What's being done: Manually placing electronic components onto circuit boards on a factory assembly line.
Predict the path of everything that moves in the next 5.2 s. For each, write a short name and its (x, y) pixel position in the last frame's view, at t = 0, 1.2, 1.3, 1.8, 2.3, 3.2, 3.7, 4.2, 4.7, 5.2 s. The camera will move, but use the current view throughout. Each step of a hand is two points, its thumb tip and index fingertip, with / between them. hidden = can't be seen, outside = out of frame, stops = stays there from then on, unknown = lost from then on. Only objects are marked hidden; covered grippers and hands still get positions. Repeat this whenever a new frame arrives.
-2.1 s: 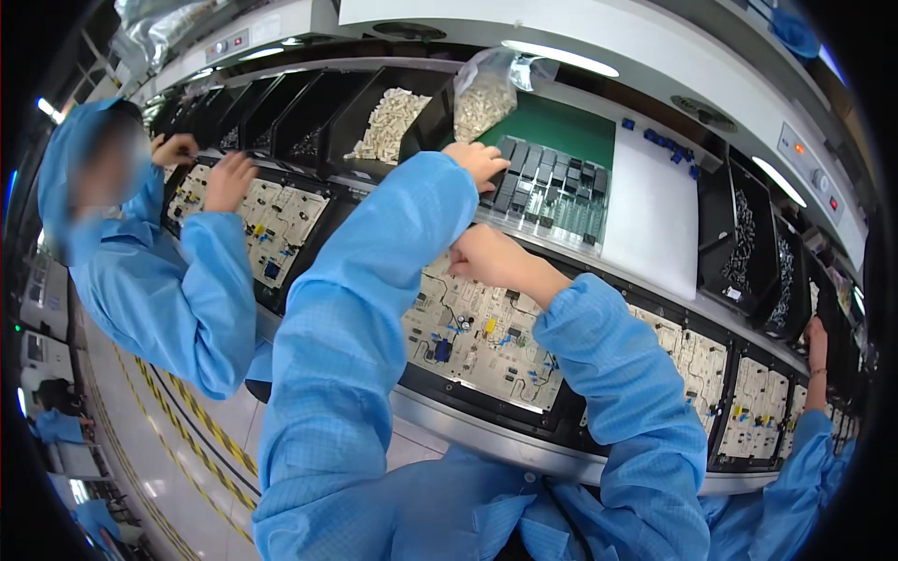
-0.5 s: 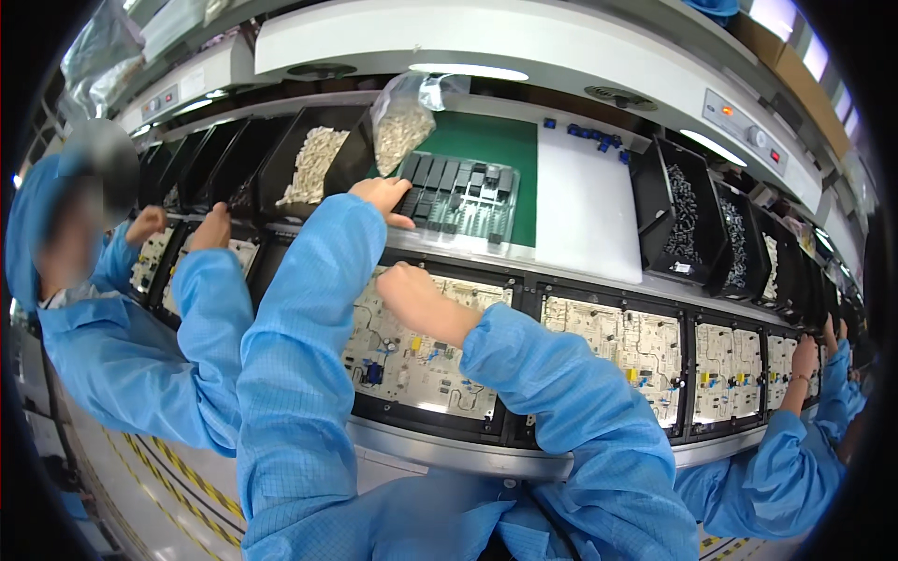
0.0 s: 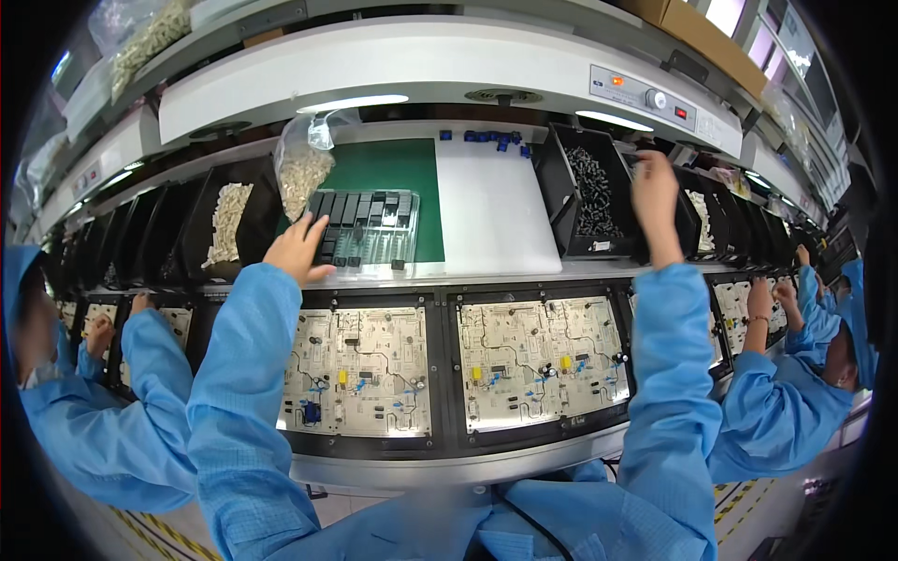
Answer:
handful of small capacitors: hidden (670, 181) (649, 164) (526, 186) (381, 224) (401, 246) (401, 246) (401, 246) hidden hidden
small black capacitor: hidden hidden hidden hidden hidden hidden (529, 331) (525, 399) (508, 414) hidden
left hand: (325, 274)/(321, 220) (358, 268)/(354, 231) (361, 264)/(355, 243) (366, 256)/(361, 247) (352, 300)/(351, 291) (445, 341)/(445, 332) (445, 340)/(445, 329) (441, 338)/(442, 328) (416, 268)/(411, 255) (392, 245)/(383, 230)
right hand: (633, 168)/(632, 157) (668, 164)/(665, 175) (650, 151)/(644, 161) (365, 235)/(375, 230) (388, 225)/(378, 224) (515, 358)/(512, 355) (530, 338)/(529, 327) (528, 406)/(530, 389) (513, 423)/(514, 411) (508, 425)/(508, 412)

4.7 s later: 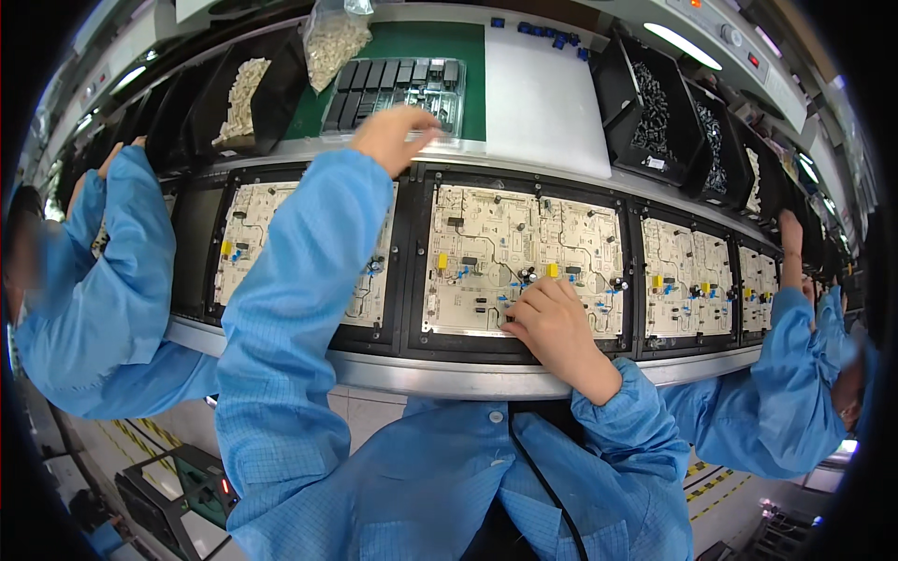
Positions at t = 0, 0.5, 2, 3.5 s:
blue relay: hidden hidden (450, 323) (407, 353)
left hand: (437, 142)/(433, 128) (416, 117)/(408, 102) (358, 105)/(354, 97) (400, 186)/(400, 172)
right hand: (512, 329)/(515, 316) (506, 331)/(508, 315) (460, 340)/(438, 312) (419, 367)/(400, 339)

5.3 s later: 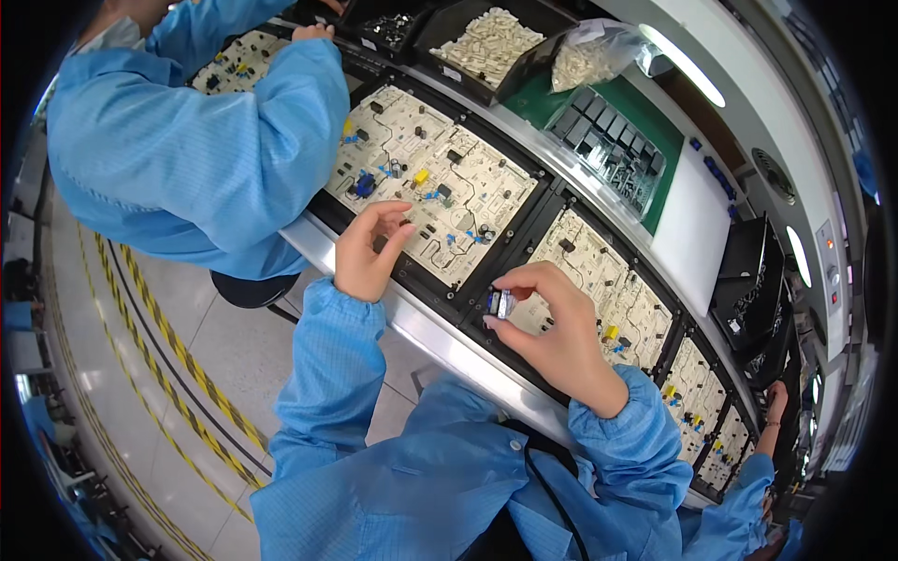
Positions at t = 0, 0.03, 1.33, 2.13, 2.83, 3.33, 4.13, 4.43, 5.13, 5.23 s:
blue relay: (501, 303) (498, 297) (439, 259) (447, 261) stops
small black capacitor: (407, 223) (405, 223) (414, 225) (432, 241) hidden hidden hidden hidden hidden hidden
left hand: (408, 229)/(405, 210) (408, 229)/(404, 209) (420, 233)/(413, 217) (431, 250)/(430, 234) (430, 254)/(430, 241) (432, 258)/(433, 244) (446, 219)/(454, 203) (518, 155)/(525, 142) (611, 116)/(606, 110) (614, 122)/(606, 116)
right hand: (496, 320)/(502, 287) (495, 313)/(501, 280) (465, 258)/(474, 237) (459, 260)/(467, 239) (759, 276)/(764, 264) (754, 269)/(750, 260) (550, 182)/(554, 173) (490, 175)/(488, 165) (472, 182)/(472, 180) (480, 170)/(479, 165)

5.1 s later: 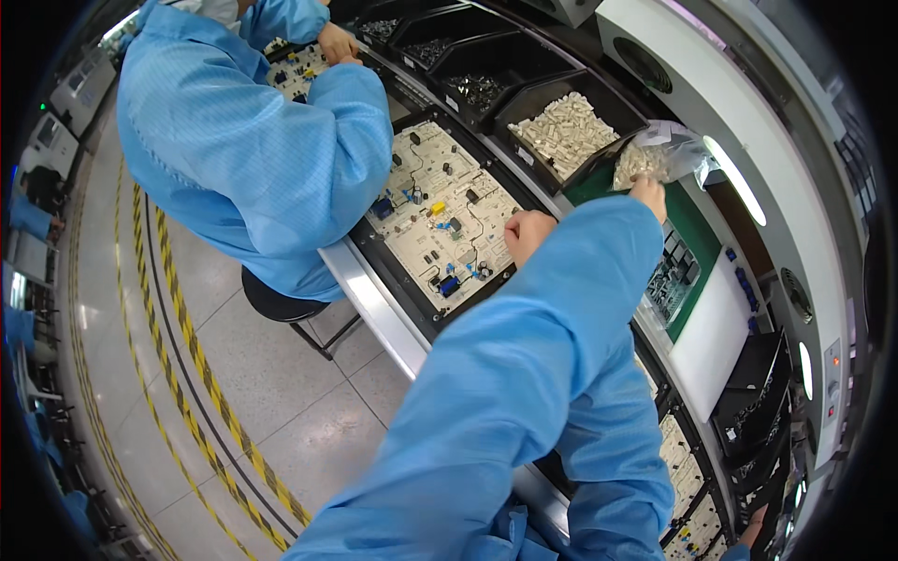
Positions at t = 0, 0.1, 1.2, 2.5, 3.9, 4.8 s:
right hand: (506, 241)/(507, 239) (516, 231)/(516, 226) (517, 216)/(519, 214) (776, 411)/(784, 405) (748, 473)/(751, 469) (690, 489)/(695, 484)

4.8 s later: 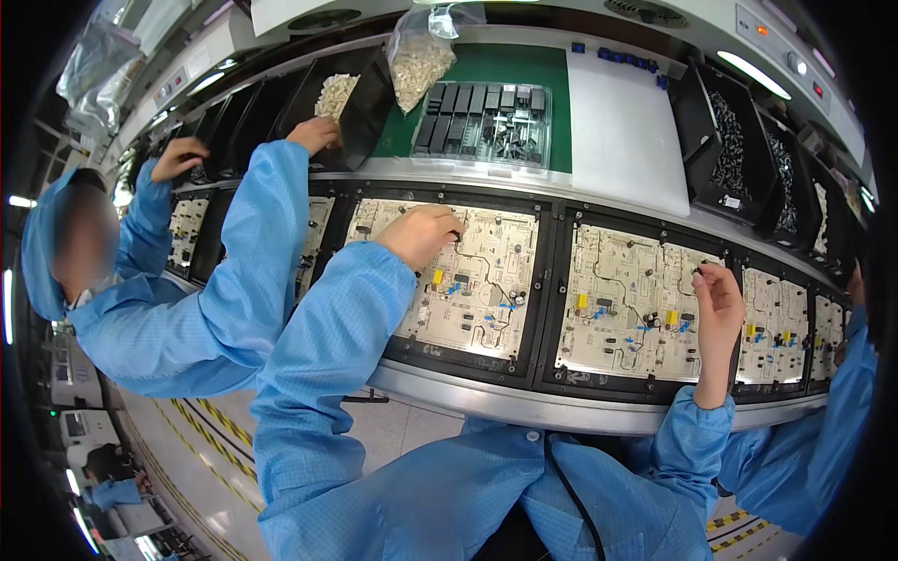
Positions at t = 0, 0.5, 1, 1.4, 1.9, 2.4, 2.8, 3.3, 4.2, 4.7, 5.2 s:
small black box component: hidden hidden hidden hidden hidden (426, 281) (444, 322) (478, 264) (428, 395) (404, 297) (449, 245)
small black capacitor: (699, 271) (556, 247) hidden hidden hidden hidden (501, 239) stops
small black capacitor: hidden hidden hidden hidden hidden hidden hidden hidden hidden (505, 309) (517, 329)
left hand: (455, 239)/(460, 231) (457, 218)/(460, 201) (458, 147)/(452, 131) (463, 144)/(457, 130) (462, 133)/(453, 123) (429, 296)/(426, 278) (441, 336)/(447, 316) (479, 272)/(484, 256) (428, 402)/(421, 392) (405, 311)/(396, 296) (444, 255)/(443, 240)
right hand: (699, 279)/(701, 269) (569, 255)/(569, 245) (511, 244)/(514, 239) (507, 240)/(517, 235) (503, 241)/(508, 233) (499, 246)/(507, 233) (519, 140)/(522, 126) (537, 141)/(538, 126) (544, 147)/(542, 141) (523, 303)/(511, 294) (528, 338)/(520, 322)

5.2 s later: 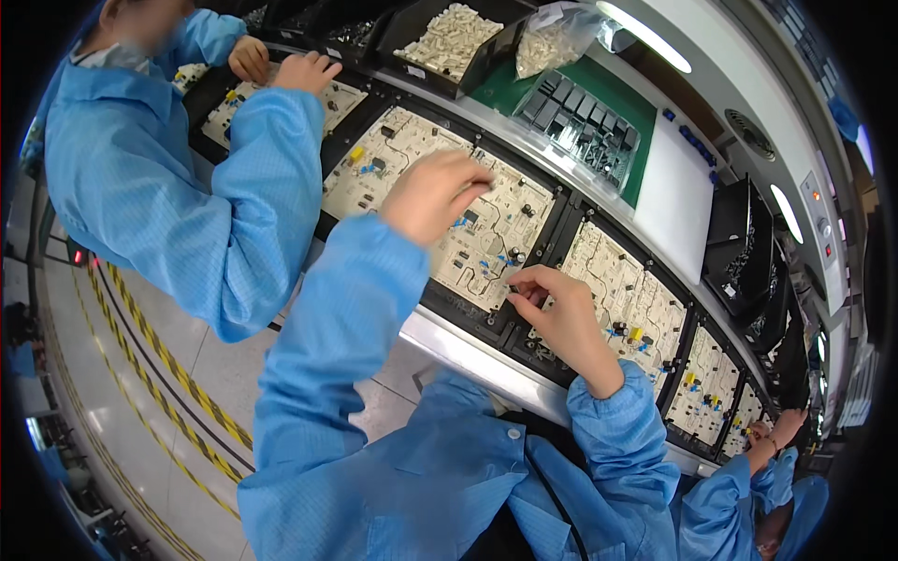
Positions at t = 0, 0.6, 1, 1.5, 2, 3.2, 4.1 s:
blue relay: (668, 115) (668, 115) (668, 115) (668, 115) hidden (369, 287) (374, 292)
small black box component: (487, 184) hidden hidden hidden hidden (456, 174) (456, 174)
small black capacitor: (511, 288) (477, 279) (462, 277) hidden hidden (469, 278) (457, 274)
left hand: (481, 188)/(487, 176) (564, 153)/(570, 144) (570, 144)/(577, 134) (650, 160)/(655, 143) (652, 121)/(655, 116) (376, 298)/(368, 272) (383, 302)/(371, 275)
right hand: (517, 300)/(517, 282) (481, 289)/(483, 275) (469, 287)/(473, 275) (478, 296)/(479, 269) (564, 230)/(570, 208) (476, 286)/(479, 272) (462, 281)/(465, 271)

